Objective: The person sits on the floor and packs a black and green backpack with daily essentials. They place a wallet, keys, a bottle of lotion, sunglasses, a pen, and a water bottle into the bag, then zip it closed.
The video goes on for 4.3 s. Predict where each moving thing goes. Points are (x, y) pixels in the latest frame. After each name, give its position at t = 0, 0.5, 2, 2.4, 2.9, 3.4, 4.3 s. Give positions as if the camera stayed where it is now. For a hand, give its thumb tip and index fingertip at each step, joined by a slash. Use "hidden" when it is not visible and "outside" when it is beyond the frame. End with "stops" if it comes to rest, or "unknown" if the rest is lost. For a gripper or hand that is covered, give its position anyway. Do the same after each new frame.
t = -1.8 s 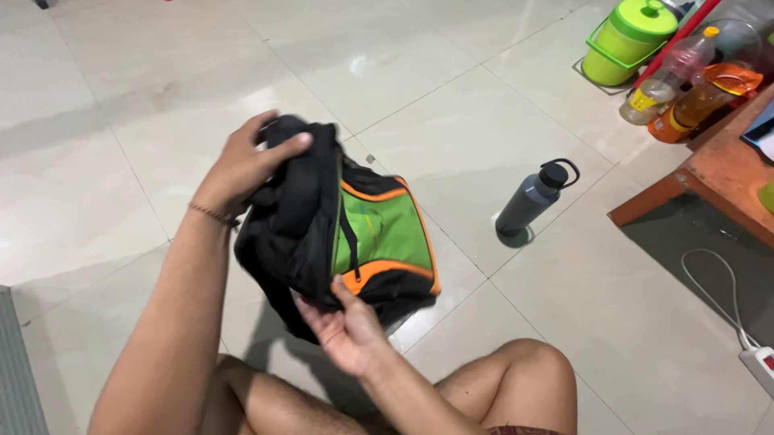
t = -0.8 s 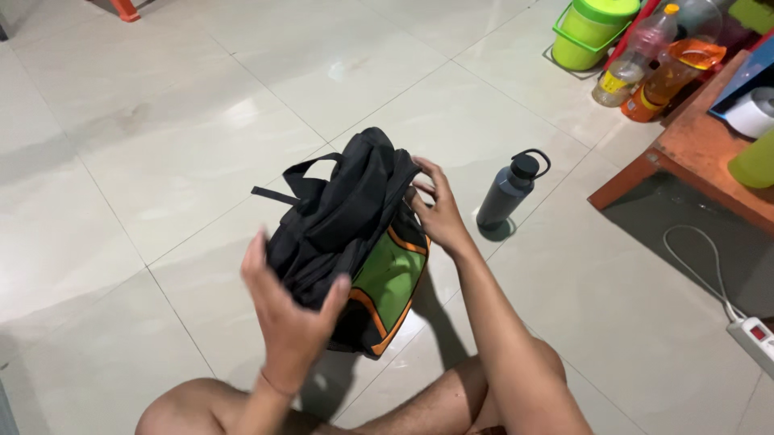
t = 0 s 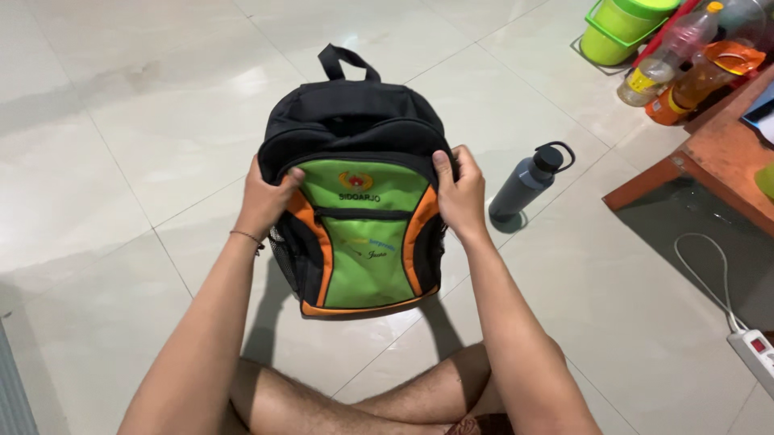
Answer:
black, green and orange backpack: (357, 199) (355, 192) (345, 190) (367, 190) (373, 192) (377, 189) (385, 187)
grey-blue water bottle with black cap: (524, 187) (524, 187) (524, 187) (524, 187) (524, 187) (516, 192) (518, 234)
left hand: (306, 168)/(282, 149) (303, 197)/(282, 172) (280, 205)/(282, 203) (310, 205)/(302, 207) (302, 236)/(298, 229) (308, 238)/(301, 256) (315, 250)/(306, 236)
right hand: (438, 150)/(445, 172) (426, 142)/(437, 149) (428, 142)/(441, 148) (449, 146)/(450, 141) (471, 147)/(469, 155) (525, 176)/(556, 163) (579, 187)/(589, 178)

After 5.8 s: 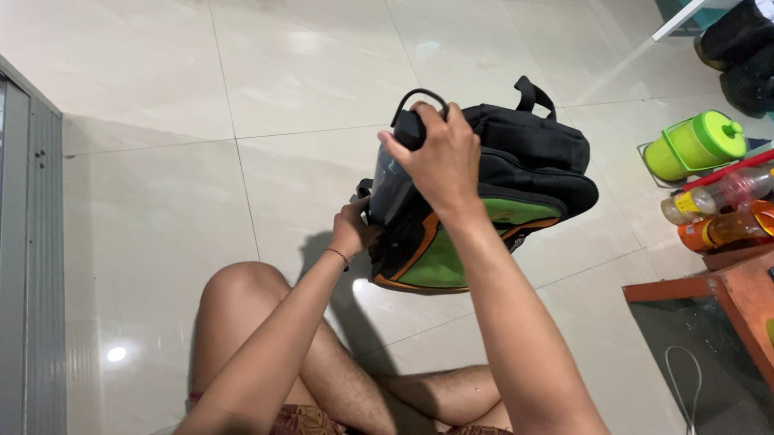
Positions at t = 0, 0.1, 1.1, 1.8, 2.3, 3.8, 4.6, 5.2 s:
black, green and orange backpack: (478, 196) (479, 195) (480, 198) (483, 195) (481, 192) (490, 210) (475, 206) (475, 194)
grey-blue water bottle with black cap: (392, 173) (389, 175) (379, 191) (376, 195) (379, 198) (470, 192) stops
left hand: (380, 229)/(375, 198) (378, 229)/(374, 200) (371, 227)/(366, 197) (370, 225)/(362, 202) (371, 223)/(363, 200) (368, 176)/(375, 166) (428, 150)/(408, 161) (421, 164)/(405, 156)
right hand: (382, 135)/(418, 110) (379, 136)/(418, 114) (370, 179)/(400, 164) (372, 197)/(396, 177) (382, 203)/(396, 182) (460, 274)/(460, 270) (539, 236)/(518, 254) (536, 199)/(523, 223)

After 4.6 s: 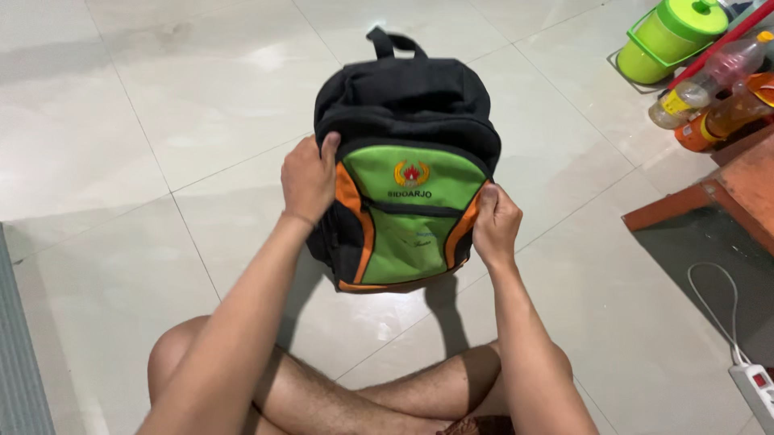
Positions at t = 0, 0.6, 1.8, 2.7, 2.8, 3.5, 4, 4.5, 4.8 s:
black, green and orange backpack: (403, 175) (410, 161) (403, 153) (401, 151) (400, 151) (403, 152) (404, 154) (389, 182) (389, 191)
left hand: (336, 134)/(328, 151) (348, 147)/(332, 144) (362, 208)/(299, 160) (348, 226)/(332, 223) (347, 230)/(334, 229) (330, 238)/(328, 232) (384, 225)/(345, 201) (410, 241)/(400, 203) (409, 255)/(401, 228)
right hand: (488, 182)/(477, 206) (480, 143)/(478, 172) (443, 195)/(458, 183) (453, 206)/(465, 204) (449, 206)/(460, 206) (457, 199)/(470, 201) (447, 219)/(461, 201) (446, 259)/(448, 241) (469, 193)/(475, 164)

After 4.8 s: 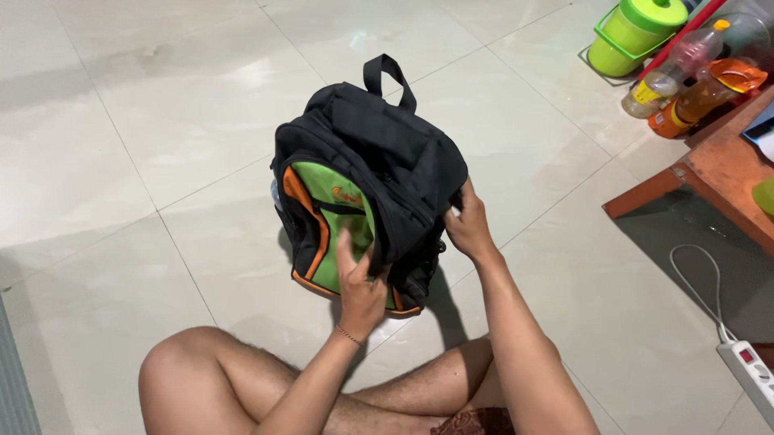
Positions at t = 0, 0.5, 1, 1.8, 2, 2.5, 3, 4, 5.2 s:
black, green and orange backpack: (366, 199) (373, 201) (376, 184) (354, 193) (347, 187) (356, 177) (357, 175) (357, 172) (407, 218)
left hand: (390, 260)/(381, 234) (360, 238)/(364, 229) (303, 188)/(286, 167) (289, 188)/(290, 199) (275, 174)/(282, 192) (279, 111)/(284, 140) (276, 113)/(283, 131) (267, 118)/(281, 142) (476, 304)/(451, 268)
right hand: (445, 197)/(449, 169) (409, 257)/(419, 235) (320, 249)/(328, 233) (455, 161)/(458, 146) (418, 130)/(423, 119) (433, 133)/(438, 154) (441, 138)/(444, 142) (408, 196)/(436, 176) (470, 231)/(486, 188)

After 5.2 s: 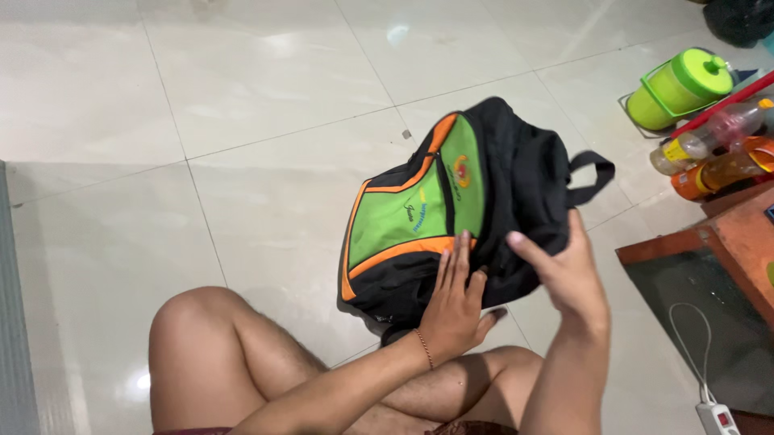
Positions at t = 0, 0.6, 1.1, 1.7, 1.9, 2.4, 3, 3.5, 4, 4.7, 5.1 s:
black, green and orange backpack: (453, 211) (490, 237) (439, 217) (387, 207) (377, 207) (377, 215) (358, 213) (366, 214) (379, 215) stops
left hand: (501, 307)/(487, 268) (386, 262)/(366, 271) (350, 199)/(312, 184) (321, 237)/(320, 243) (304, 225)/(306, 232) (335, 253)/(312, 256) (281, 246)/(291, 250) (295, 271)/(292, 282) (349, 292)/(326, 283) (362, 279)/(354, 280) (364, 303)/(353, 296)
right hand: (514, 237)/(537, 200) (595, 271)/(598, 242) (498, 288)/(522, 273) (358, 316)/(362, 319) (384, 346)/(378, 339) (444, 257)/(439, 262) (421, 275)/(414, 272) (429, 275)/(433, 271) (372, 303)/(372, 293) (365, 292)/(371, 294) (371, 306)/(374, 305)

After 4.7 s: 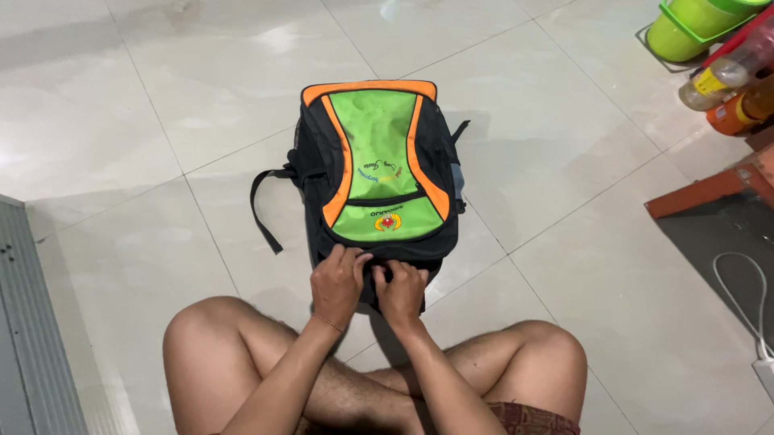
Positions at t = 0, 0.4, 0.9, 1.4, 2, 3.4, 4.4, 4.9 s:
black, green and orange backpack: (377, 187) (376, 186) (376, 193) (375, 200) (375, 195) (385, 227) (373, 221) (376, 226)
left hand: (367, 254)/(359, 256) (376, 278)/(365, 273) (374, 288)/(368, 290) (361, 307)/(353, 311) (349, 296)/(350, 295) (402, 242)/(404, 224) (322, 98)/(304, 116) (325, 115)/(310, 136)
right hand: (377, 267)/(384, 268) (383, 280)/(387, 278) (441, 276)/(443, 276) (461, 208)/(464, 209) (362, 295)/(364, 264) (416, 254)/(436, 243) (456, 267)/(463, 273) (453, 262)/(464, 267)

